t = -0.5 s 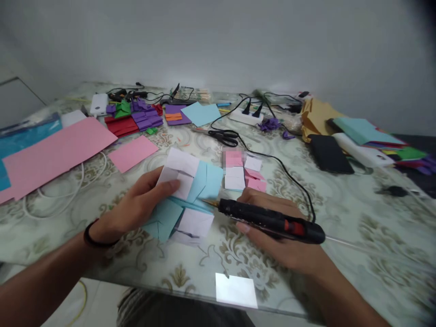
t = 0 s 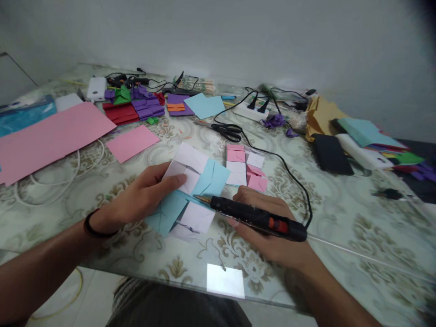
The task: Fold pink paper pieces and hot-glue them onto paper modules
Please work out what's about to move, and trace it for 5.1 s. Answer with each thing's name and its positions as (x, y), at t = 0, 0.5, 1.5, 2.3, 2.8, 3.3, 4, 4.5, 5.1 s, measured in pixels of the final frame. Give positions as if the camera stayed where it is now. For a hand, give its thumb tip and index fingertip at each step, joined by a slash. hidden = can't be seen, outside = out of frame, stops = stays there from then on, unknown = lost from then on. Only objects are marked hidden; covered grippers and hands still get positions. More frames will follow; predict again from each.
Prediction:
black hot glue gun: (259, 218) (255, 218) (261, 213) (271, 204) (273, 200) (275, 199) (282, 197) (285, 195) (286, 198)
left hand: (190, 176)/(185, 189) (190, 178)/(182, 192) (193, 179)/(180, 195) (193, 182)/(186, 196) (192, 183)/(192, 195) (191, 180)/(188, 192) (186, 172)/(179, 183) (184, 169)/(180, 178) (182, 169)/(179, 174)
right hand: (228, 216)/(245, 227) (226, 216)/(244, 227) (231, 210)/(247, 221) (239, 199)/(258, 213) (241, 196)/(255, 210) (243, 194)/(253, 205) (246, 192)/(255, 203) (249, 189)/(255, 199) (249, 193)/(263, 207)

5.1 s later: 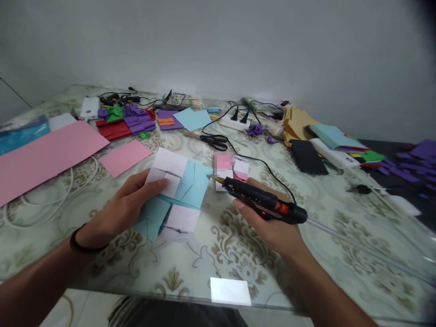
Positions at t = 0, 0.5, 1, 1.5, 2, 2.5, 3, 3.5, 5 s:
black hot glue gun: (265, 201) (264, 199) (262, 199) (259, 204) (253, 210) (250, 214) (241, 218) (239, 217) (248, 207)
left hand: (171, 181)/(171, 186) (169, 181)/(169, 187) (171, 180)/(169, 187) (169, 178)/(168, 185) (166, 175)/(166, 182) (167, 176)/(167, 188) (170, 183)/(169, 195) (174, 185)/(172, 197) (173, 188)/(172, 200)
right hand: (234, 199)/(248, 211) (234, 196)/(244, 206) (232, 198)/(240, 208) (231, 201)/(245, 214) (228, 208)/(244, 219) (223, 209)/(242, 223) (218, 215)/(229, 225) (218, 215)/(231, 226) (225, 204)/(242, 214)

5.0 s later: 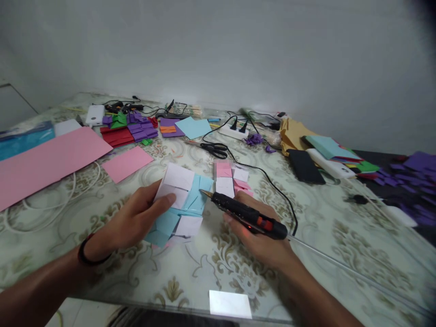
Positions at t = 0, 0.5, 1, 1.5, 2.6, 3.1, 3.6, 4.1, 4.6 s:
black hot glue gun: (249, 215) (248, 214) (243, 220) (244, 220) (252, 213) (252, 212) (252, 211) (211, 207) (197, 216)
blue and white paper module: (179, 207) (181, 209) (180, 207) (178, 203) (180, 208) (180, 207) (175, 200) (157, 170) (151, 167)
left hand: (175, 195)/(174, 207) (177, 198)/(175, 210) (177, 195)/(175, 207) (171, 190)/(170, 201) (178, 195)/(171, 210) (173, 194)/(172, 205) (169, 184)/(168, 196) (145, 157)/(153, 154) (142, 155)/(150, 149)
right hand: (226, 211)/(243, 222) (226, 210)/(243, 222) (222, 216)/(238, 228) (225, 216)/(242, 229) (229, 209)/(246, 221) (229, 207)/(241, 218) (228, 207)/(239, 217) (225, 213)/(215, 204) (175, 258)/(158, 236)

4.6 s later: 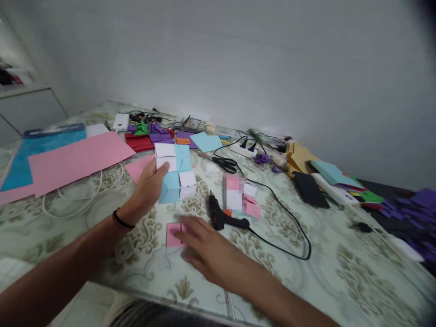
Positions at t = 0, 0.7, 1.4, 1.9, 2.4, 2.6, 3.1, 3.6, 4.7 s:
blue and white paper module: (175, 172) (183, 182) (194, 199) (199, 210) (199, 212) (199, 213) (200, 218) (200, 222) (201, 224)
folded pink paper piece: (175, 234) (182, 264) (232, 203) (225, 207) (223, 208) (221, 209) (221, 207) (220, 215) (219, 219)
left hand: (171, 161)/(175, 157) (179, 170)/(179, 176) (194, 186)/(194, 192) (204, 196)/(199, 205) (205, 199)/(201, 207) (205, 200)/(205, 205) (199, 205)/(204, 203) (206, 222)/(204, 213) (206, 217)/(198, 226)
right hand: (189, 257)/(174, 235) (185, 284)/(184, 266) (231, 210)/(237, 208) (224, 213)/(228, 209) (223, 212)/(224, 210) (223, 212)/(223, 209) (222, 209)/(230, 193) (220, 210)/(229, 224) (225, 211)/(226, 219)

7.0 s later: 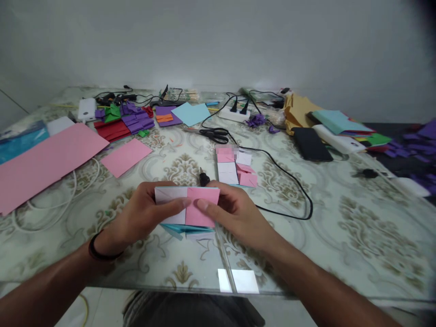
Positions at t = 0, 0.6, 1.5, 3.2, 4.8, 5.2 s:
blue and white paper module: (181, 213) (186, 246) (180, 206) (184, 208) (180, 208) (182, 215)
folded pink paper piece: (202, 206) (210, 235) (199, 195) (199, 189) (196, 193) (202, 203)
left hand: (190, 202)/(176, 210) (199, 219)/(189, 225) (185, 195)/(177, 200) (188, 202)/(187, 192) (181, 193)/(176, 199) (190, 207)/(186, 211)

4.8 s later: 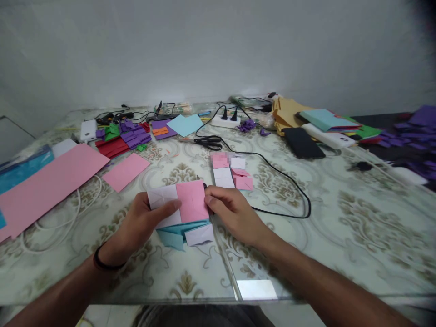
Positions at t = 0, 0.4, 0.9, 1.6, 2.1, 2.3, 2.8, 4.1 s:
blue and white paper module: (178, 218) (181, 224) (180, 222) (174, 214) (172, 216) (174, 217) (177, 220) (175, 226)
folded pink paper piece: (193, 202) (199, 211) (197, 206) (188, 204) (188, 208) (191, 207) (194, 207) (190, 205)
left hand: (179, 203)/(175, 209) (188, 216)/(185, 220) (183, 209)/(184, 206) (180, 197)/(176, 188) (178, 192)/(173, 170) (179, 192)/(176, 173) (191, 225)/(193, 200) (180, 201)/(181, 190)
right hand: (205, 197)/(215, 212) (191, 210)/(196, 216) (196, 204)/(195, 186) (195, 203)/(189, 192) (193, 209)/(195, 199) (200, 209)/(192, 193) (204, 194)/(198, 191) (195, 205)/(191, 193)

